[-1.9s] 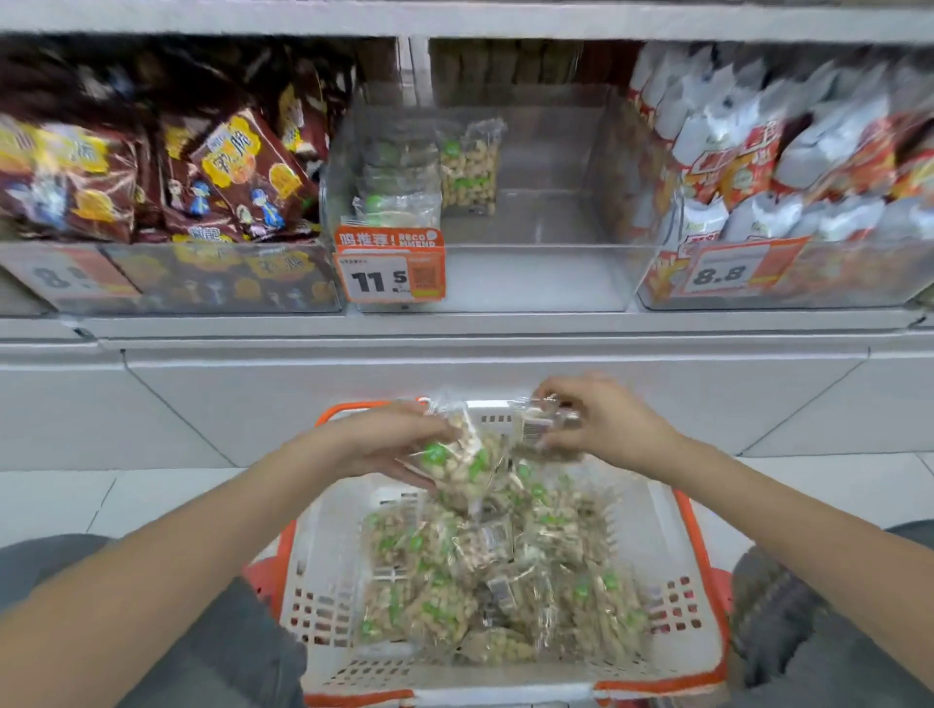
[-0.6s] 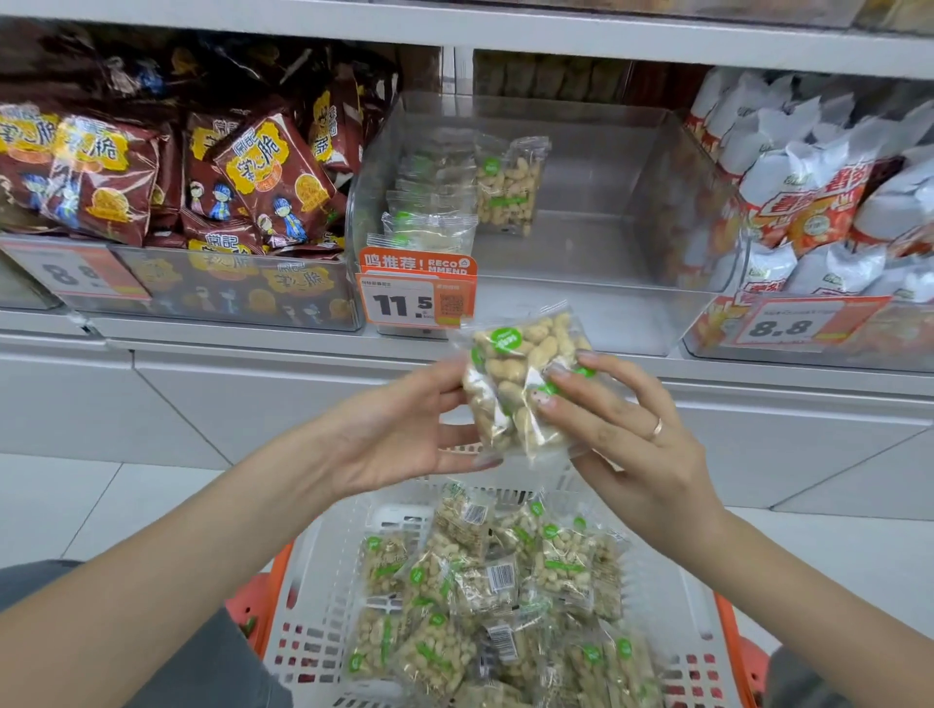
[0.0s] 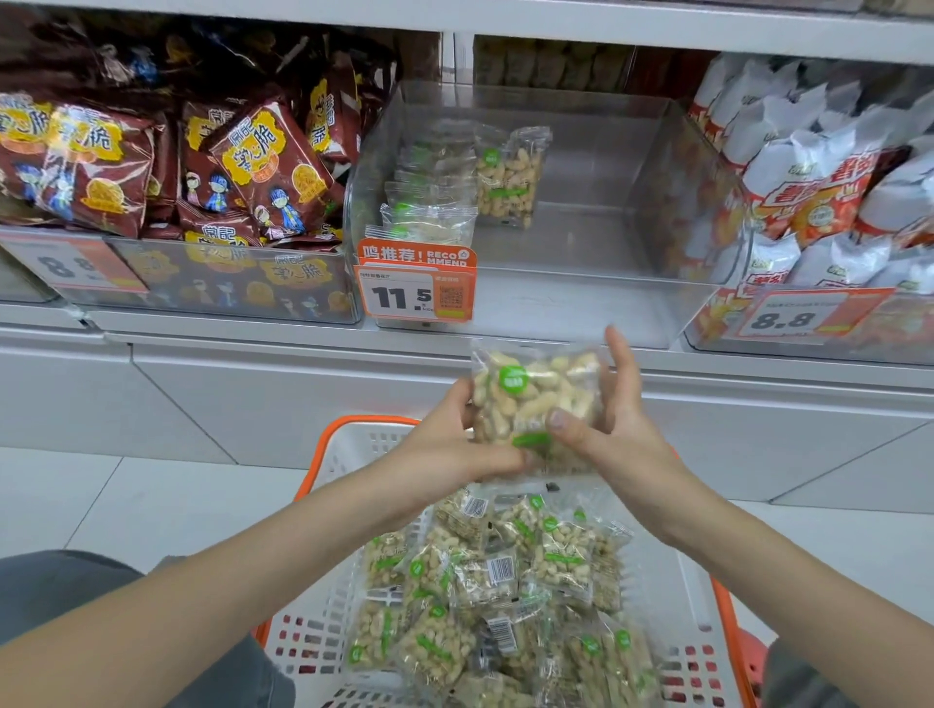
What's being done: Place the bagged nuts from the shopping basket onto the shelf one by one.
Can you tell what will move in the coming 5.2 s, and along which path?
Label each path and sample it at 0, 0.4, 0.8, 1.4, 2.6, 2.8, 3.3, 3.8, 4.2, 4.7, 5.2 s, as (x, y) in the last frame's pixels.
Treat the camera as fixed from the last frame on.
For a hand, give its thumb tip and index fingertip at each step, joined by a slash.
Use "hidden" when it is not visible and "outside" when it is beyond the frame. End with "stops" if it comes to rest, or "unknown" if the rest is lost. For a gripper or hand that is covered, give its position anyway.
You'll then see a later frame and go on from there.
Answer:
clear bag of peanuts with green label: (537, 404) (542, 422) (630, 183) (525, 215) (520, 216) (520, 216) (511, 216) stops
clear bag of peanuts with green label: (435, 647) (435, 647) (435, 647) (435, 647) (435, 647) (435, 647) (435, 647) (444, 639) (433, 638) (470, 463) (474, 439)
clear bag of peanuts with green label: hidden hidden hidden hidden hidden hidden hidden hidden (552, 658) (546, 413) (499, 369)
left hand: (537, 466)/(515, 392) (557, 506)/(514, 406) (484, 358)/(462, 278) (448, 355)/(462, 297) (453, 364)/(470, 300) (447, 363)/(467, 302) (459, 465)/(465, 407) (440, 668)/(420, 633) (443, 661)/(415, 632) (466, 481)/(477, 460) (520, 414)/(502, 365)
right hand: (548, 435)/(590, 320) (516, 479)/(514, 415) (581, 167)/(606, 168) (483, 214)/(525, 201) (495, 227)/(545, 190) (499, 232)/(543, 194) (563, 380)/(575, 353) (525, 629)/(538, 596) (559, 646)/(523, 587) (570, 432)/(564, 398) (536, 451)/(505, 405)

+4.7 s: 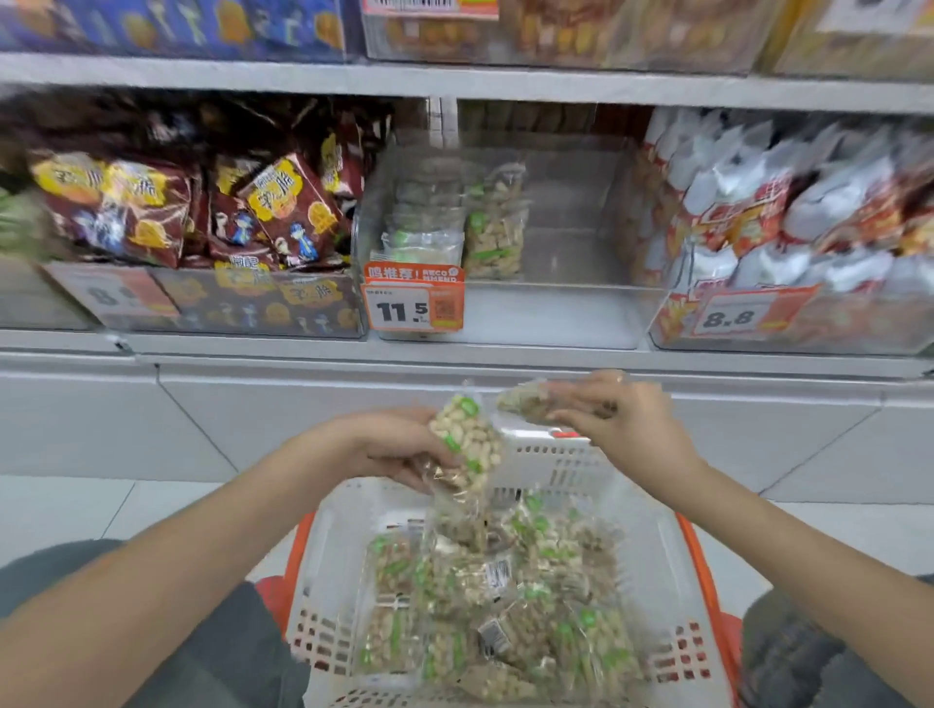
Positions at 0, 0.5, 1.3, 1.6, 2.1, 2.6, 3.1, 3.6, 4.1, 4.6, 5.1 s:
clear bag of peanuts with green label: (464, 442) (467, 417) (471, 371) (467, 361) (471, 376) (468, 367) (476, 375) (484, 384) (525, 223) hidden hidden
clear bag of peanuts with green label: (528, 401) (487, 372) (566, 393) (563, 393) (549, 388) (518, 396) (496, 395) (535, 414) (610, 245) (509, 259) (512, 262)
left hand: (462, 464)/(471, 447) (503, 396)/(489, 362) (466, 425)/(466, 381) (468, 415)/(465, 373) (485, 432)/(476, 382) (492, 426)/(494, 370) (527, 429)/(497, 380) (546, 465)/(509, 378) (447, 331)/(416, 289) (393, 332)/(412, 323) (389, 328)/(412, 321)
right hand: (550, 416)/(543, 388) (518, 427)/(491, 388) (554, 376)/(577, 355) (568, 374)/(585, 362) (565, 381)/(558, 381) (547, 398)/(567, 394) (509, 421)/(539, 409) (518, 414)/(528, 378) (553, 262)/(576, 237) (478, 271)/(504, 241) (491, 267)/(532, 235)

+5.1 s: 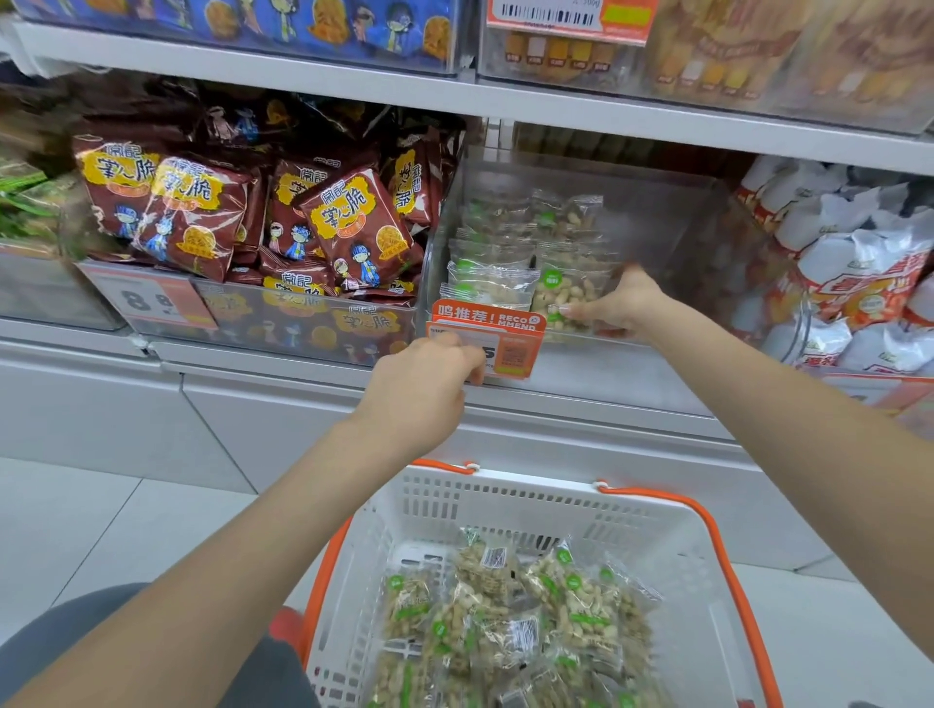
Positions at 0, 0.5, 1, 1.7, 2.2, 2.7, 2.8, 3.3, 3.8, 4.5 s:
clear bag of peanuts with green label: hidden hidden (456, 622) (456, 622) (455, 618) (498, 525) (511, 502) (535, 480) (564, 450) (573, 460)
clear bag of peanuts with green label: (588, 613) (588, 613) (588, 613) (587, 604) (572, 599) (591, 522) (610, 501) (621, 462) (623, 471) (622, 488)
left hand: (453, 374)/(478, 367) (454, 376)/(479, 365) (484, 422)/(489, 411) (456, 604)/(435, 570) (470, 617)/(442, 585) (514, 510)/(499, 483) (529, 488)/(508, 450) (537, 445)/(551, 442) (558, 404)/(572, 409) (622, 547)/(593, 434)
right hand: (560, 307)/(605, 275) (555, 306)/(607, 277) (651, 345)/(671, 321) (585, 621)/(621, 600) (569, 623)/(586, 592) (597, 533)/(601, 486) (615, 513)/(608, 468) (628, 469)/(600, 439) (630, 477)/(614, 432) (652, 432)/(594, 452)

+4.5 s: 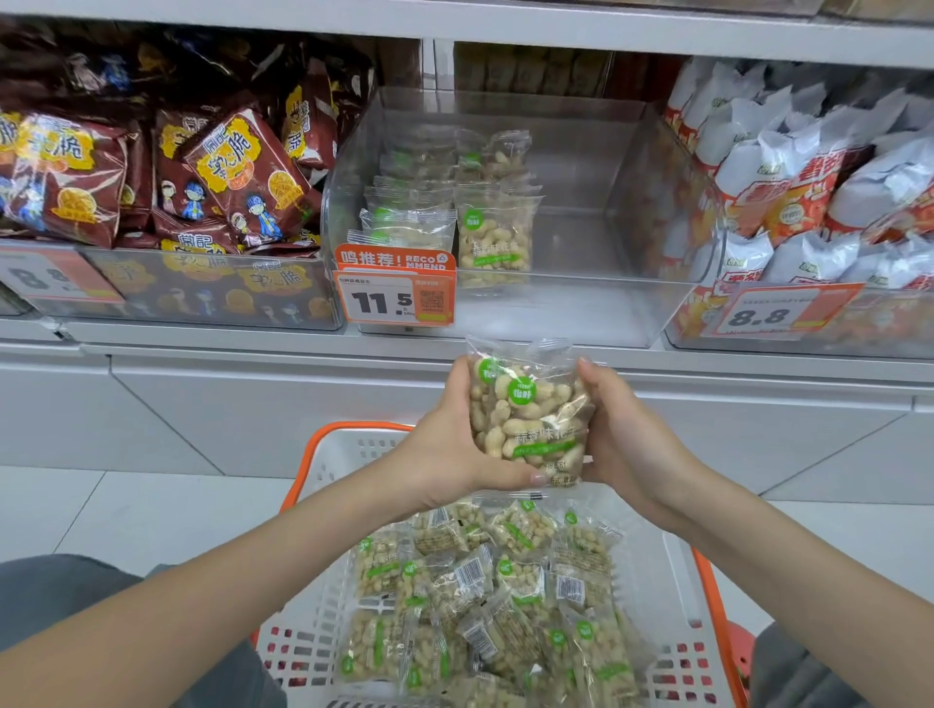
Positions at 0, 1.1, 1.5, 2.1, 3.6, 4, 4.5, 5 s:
clear bag of peanuts with green label: (487, 397) (512, 443) (512, 433) (486, 402) hidden hidden hidden hidden
clear bag of peanuts with green label: (537, 419) (562, 468) (557, 462) (542, 420) (492, 276) (492, 278) (494, 291) (494, 291)
left hand: (539, 477)/(508, 369) (561, 549)/(527, 416) (549, 526)/(520, 395) (530, 484)/(520, 392) (496, 379)/(476, 332) (484, 382)/(467, 337) (445, 502)/(444, 481) (486, 608)/(451, 559)
right hand: (568, 362)/(518, 390) (540, 379)/(549, 407) (542, 368)/(549, 390) (516, 438)/(505, 399) (502, 268)/(519, 232) (500, 253)/(532, 209) (552, 457)/(559, 435) (542, 597)/(560, 574)

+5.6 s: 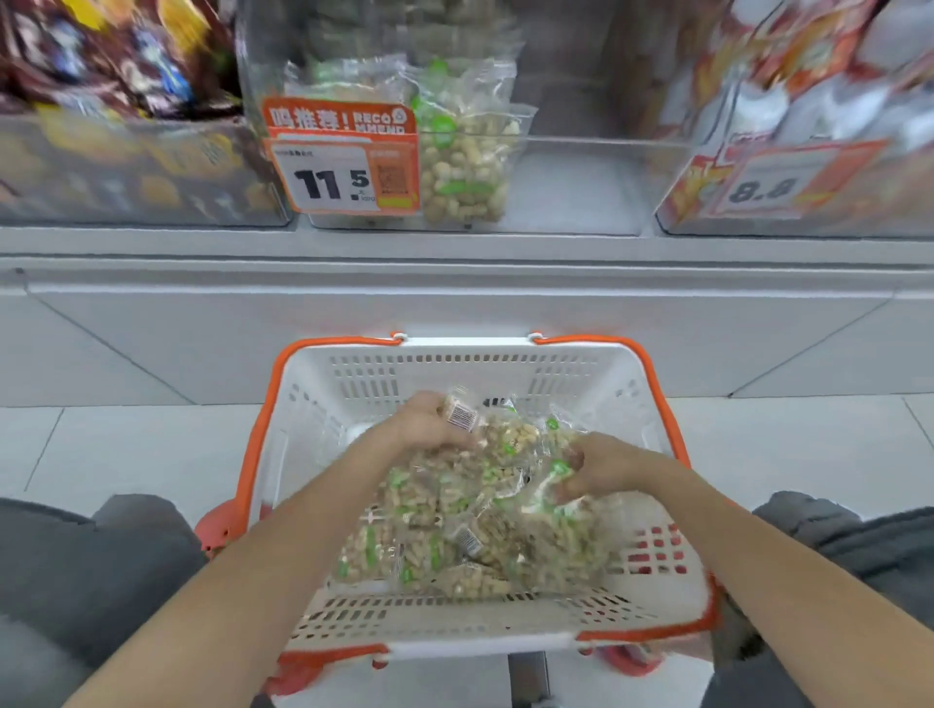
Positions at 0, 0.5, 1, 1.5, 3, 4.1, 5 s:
clear bag of peanuts with green label: (457, 423) (508, 343) (491, 304) (520, 300) hidden hidden hidden
clear bag of peanuts with green label: (562, 511) (588, 359) (538, 353) (567, 347) (533, 312) (547, 35) outside
left hand: (475, 451)/(463, 433) (532, 362)/(562, 332) (494, 285)/(527, 295) (553, 403)/(534, 290) (557, 399)/(511, 249) (374, 273)/(413, 202) (384, 274)/(410, 207)
right hand: (545, 498)/(577, 471) (624, 345)/(551, 326) (536, 337)/(516, 311) (540, 376)/(559, 309) (503, 340)/(542, 210) (524, 71)/(577, 25) (431, 7)/outside

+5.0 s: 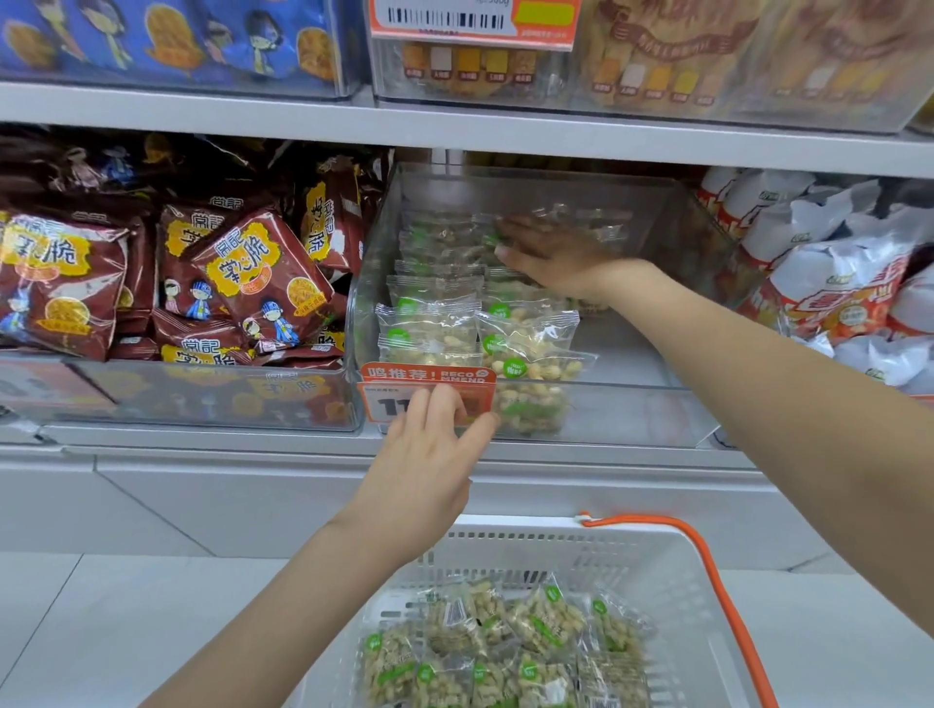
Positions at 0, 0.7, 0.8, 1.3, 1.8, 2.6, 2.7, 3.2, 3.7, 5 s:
clear bag of peanuts with green label: (598, 241) (584, 257) (583, 260) (595, 285) stops
clear bag of peanuts with green label: outside outside outside outside outside (540, 666) (549, 659) (551, 553) (540, 526) (616, 642)
clear bag of peanuts with green label: hidden hidden hidden outside outside (644, 654) (671, 663) (678, 623) (699, 613) (696, 606)
left hand: (445, 484)/(477, 427) (449, 485)/(479, 426) (450, 486)/(474, 425) (431, 651)/(443, 591) outside (532, 563)/(529, 550) (536, 561)/(530, 540) (523, 495)/(523, 489) (493, 491)/(505, 466) (609, 592)/(608, 552)
right hand: (498, 250)/(498, 219) (570, 279)/(602, 238) (582, 269)/(617, 231) (603, 654)/(606, 611) outside (614, 642)/(616, 520) (617, 652)/(613, 507) (577, 598)/(615, 467) (657, 517)/(605, 520) (618, 579)/(583, 514)

